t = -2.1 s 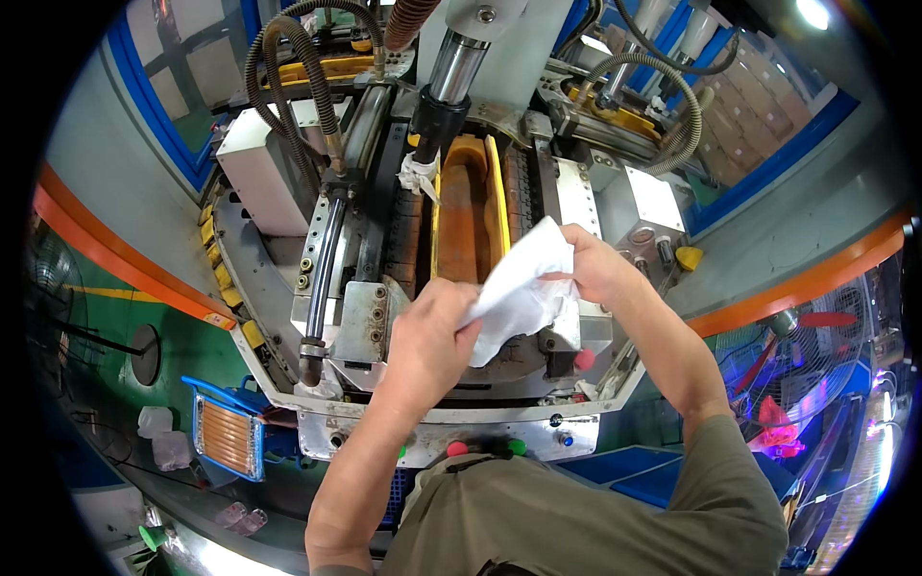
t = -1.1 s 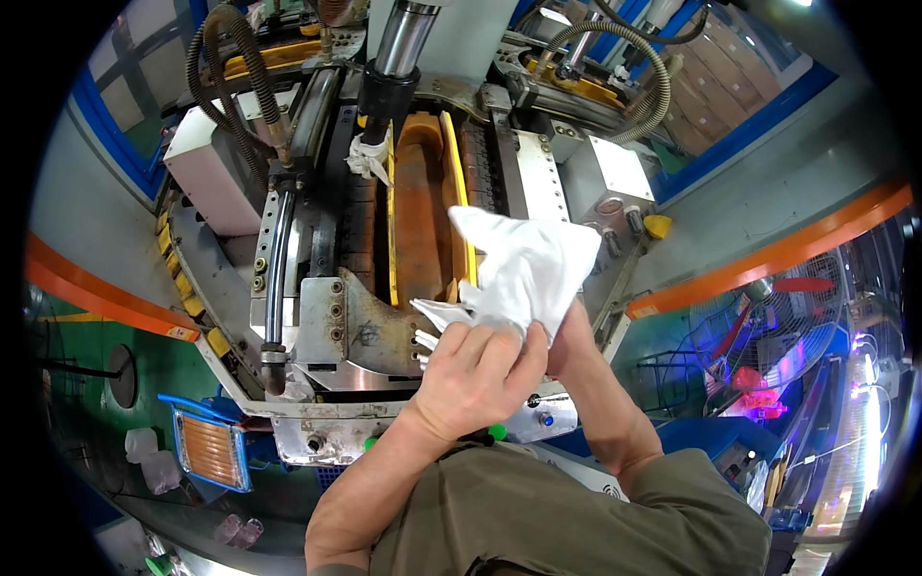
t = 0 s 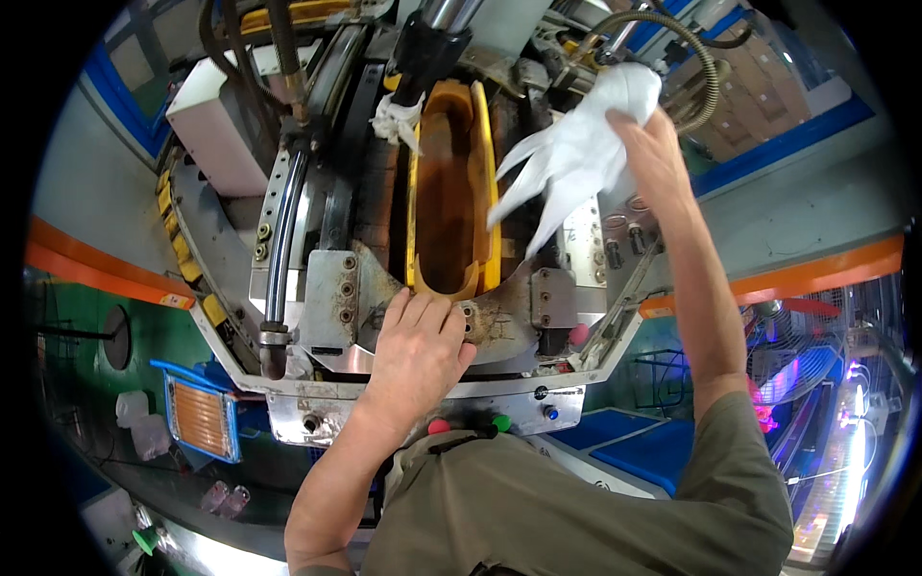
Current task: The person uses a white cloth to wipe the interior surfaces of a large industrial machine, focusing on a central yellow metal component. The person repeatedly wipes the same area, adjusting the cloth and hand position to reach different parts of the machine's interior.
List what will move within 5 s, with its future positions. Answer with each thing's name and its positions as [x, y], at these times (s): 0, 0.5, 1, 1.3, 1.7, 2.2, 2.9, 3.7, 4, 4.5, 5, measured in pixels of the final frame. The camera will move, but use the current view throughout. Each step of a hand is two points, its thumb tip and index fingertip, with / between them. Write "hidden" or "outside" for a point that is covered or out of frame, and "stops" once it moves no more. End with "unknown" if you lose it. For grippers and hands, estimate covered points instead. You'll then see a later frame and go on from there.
white cloth: [583, 150] [451, 214] [468, 226] [466, 224] [476, 223] [466, 225] [502, 144] [452, 231] [459, 228] [451, 233] [479, 207]
left hand: [461, 345]/[458, 321] [465, 328]/[443, 314] [489, 320]/[459, 309] [491, 319]/[463, 312] [489, 312]/[467, 305] [494, 314]/[467, 302] [480, 318]/[467, 313] [474, 330]/[442, 305] [487, 330]/[452, 300] [481, 330]/[450, 311] [470, 333]/[433, 311]
right hand: [611, 113]/[604, 104] [472, 267]/[453, 267] [488, 284]/[490, 279] [470, 220]/[473, 219] [492, 281]/[495, 273] [479, 220]/[476, 206] [525, 102]/[528, 86] [455, 291]/[461, 286] [437, 264]/[442, 269] [438, 230]/[437, 235] [487, 186]/[474, 185]

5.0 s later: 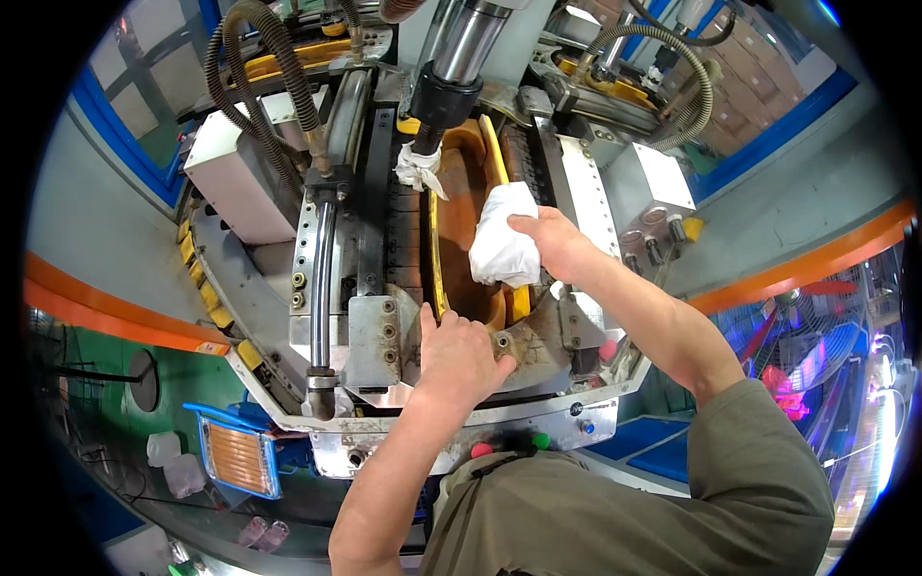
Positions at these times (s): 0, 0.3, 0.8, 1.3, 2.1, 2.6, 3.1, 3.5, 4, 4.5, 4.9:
white cloth: [504, 239] [466, 263] [452, 266] [457, 265] [456, 267] [452, 267] [517, 221] [463, 264] [462, 228] [453, 209] [477, 247]
left hand: [507, 359]/[470, 341] [511, 358]/[483, 324] [491, 363]/[458, 337] [485, 359]/[450, 333] [482, 356]/[450, 333] [481, 358]/[447, 336] [503, 353]/[471, 338] [500, 355]/[465, 338] [492, 359]/[460, 338] [475, 343]/[441, 302] [462, 335]/[428, 297]
right hand: [510, 218]/[496, 217] [458, 307]/[454, 302] [445, 262]/[441, 272] [439, 295]/[432, 292] [438, 292]/[437, 293] [434, 295]/[433, 291] [536, 183]/[538, 179] [449, 299]/[444, 299] [457, 201]/[452, 203] [441, 206]/[431, 198] [477, 230]/[468, 232]

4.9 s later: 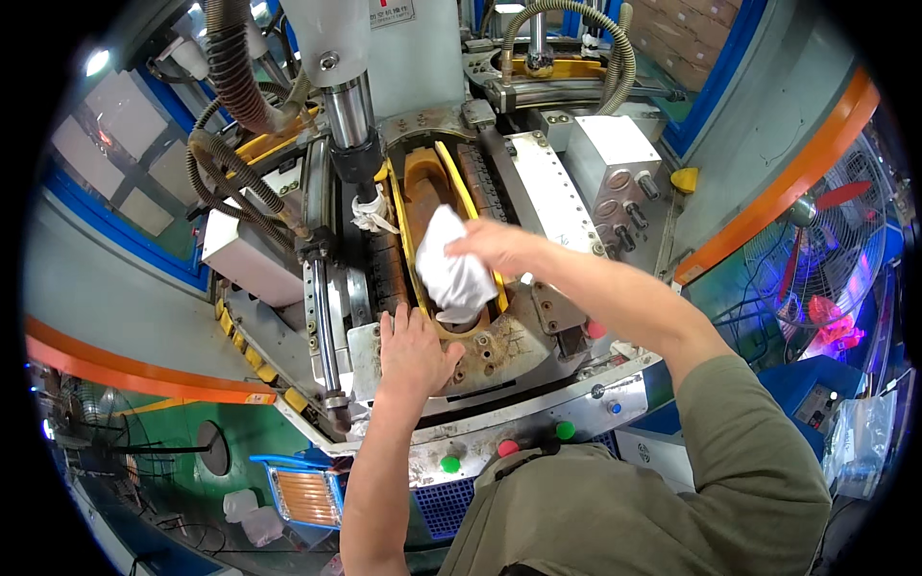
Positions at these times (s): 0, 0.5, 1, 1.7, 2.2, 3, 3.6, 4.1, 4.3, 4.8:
white cloth: [451, 265] [546, 275] [610, 302] [691, 347] [667, 331] [645, 364] [626, 384] [624, 393] [668, 368] [667, 228]
left hand: [456, 345]/[422, 319] [498, 416]/[494, 380] [552, 437]/[563, 413] [569, 445]/[587, 417] [573, 429]/[573, 421] [585, 439]/[608, 409] [574, 441]/[603, 410] [574, 473]/[612, 429] [595, 452]/[629, 405] [501, 373]/[494, 332]
right hand: [443, 250]/[441, 254] [585, 263]/[553, 244] [674, 297]/[644, 269] [723, 356]/[712, 333] [695, 334]/[679, 317] [674, 366]/[660, 345] [653, 385]/[639, 361] [659, 394]/[638, 368] [708, 364]/[693, 329] [695, 203]/[671, 186]

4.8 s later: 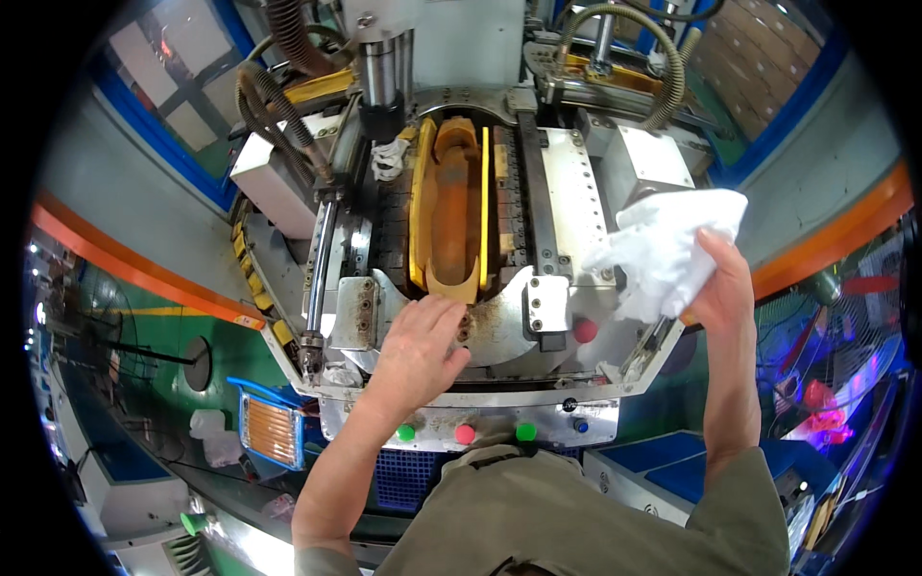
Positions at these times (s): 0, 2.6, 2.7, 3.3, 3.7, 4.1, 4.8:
white cloth: [668, 251] [666, 332] [671, 345] [694, 383] [691, 365] [694, 306] [577, 159]
left hand: [459, 349]/[461, 306] [478, 461]/[488, 435] [475, 459]/[486, 433] [469, 460]/[483, 434] [470, 458]/[482, 433] [484, 460]/[495, 443] [434, 390]/[449, 357]
right hand: [704, 230]/[684, 209] [721, 303]/[706, 286] [721, 328]/[708, 312] [742, 379]/[733, 354] [746, 354]/[738, 329] [753, 285]/[743, 265] [607, 114]/[595, 112]

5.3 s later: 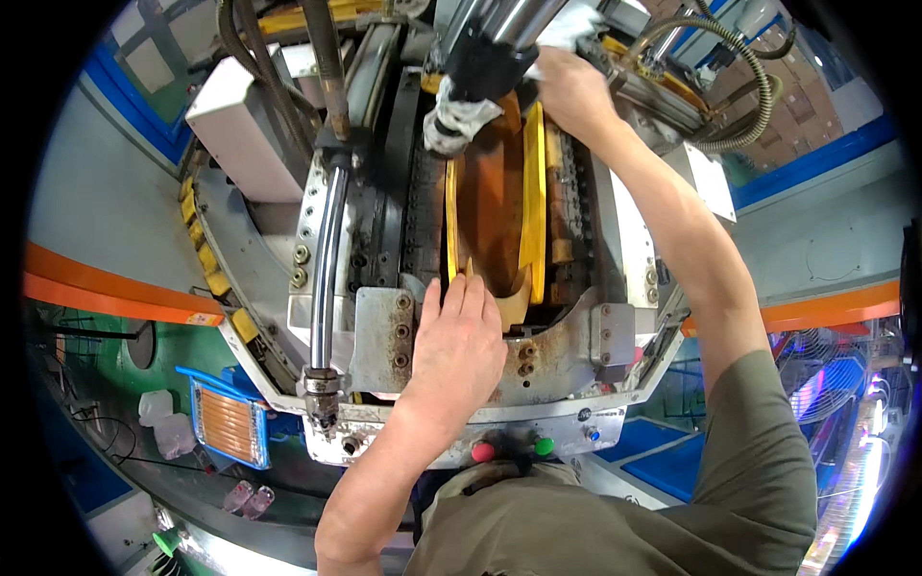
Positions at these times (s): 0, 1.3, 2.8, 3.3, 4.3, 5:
white cloth: [565, 35] [523, 135] [517, 136] [512, 175] [491, 192] [473, 160]
left hand: [499, 338]/[486, 290] [557, 355]/[521, 313] [541, 371]/[511, 344] [532, 364]/[504, 337] [542, 372]/[507, 344] [488, 334]/[464, 285]
right hand: [543, 69]/[535, 58] [537, 161]/[541, 162] [512, 130]/[509, 126] [526, 133]/[524, 140] [476, 132]/[469, 126] [496, 104]/[496, 109]

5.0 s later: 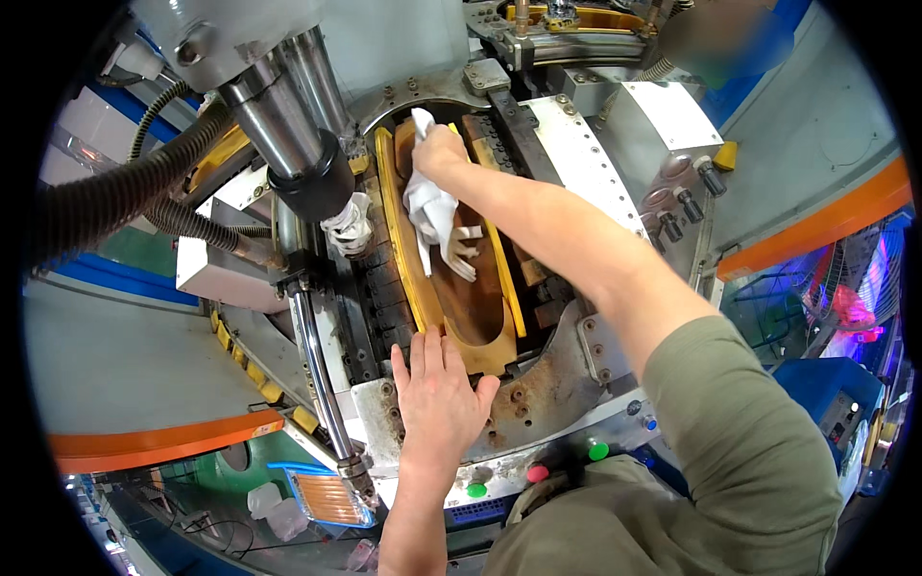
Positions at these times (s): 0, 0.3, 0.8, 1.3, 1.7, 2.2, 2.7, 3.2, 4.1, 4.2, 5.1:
white cloth: [432, 202] [411, 155] [452, 284] [438, 229] [446, 303] [438, 236] [481, 215] [465, 267] [473, 248] [473, 256] [460, 272]
left hand: [488, 378]/[450, 341] [490, 377]/[441, 344] [484, 376]/[438, 346] [488, 378]/[448, 351] [477, 376]/[435, 355] [488, 367]/[445, 343] [519, 358]/[470, 331] [508, 355]/[470, 338] [530, 391]/[500, 378] [535, 384]/[499, 374] [532, 389]/[497, 368]
right hand: [425, 140]/[430, 142] [401, 170]/[397, 167] [426, 260]/[428, 258] [414, 213]/[409, 210] [437, 306]/[431, 301] [432, 260]/[424, 254] [472, 180]/[468, 181] [464, 264]/[455, 261] [513, 302]/[512, 302] [507, 319]/[510, 315] [476, 303]/[475, 293]

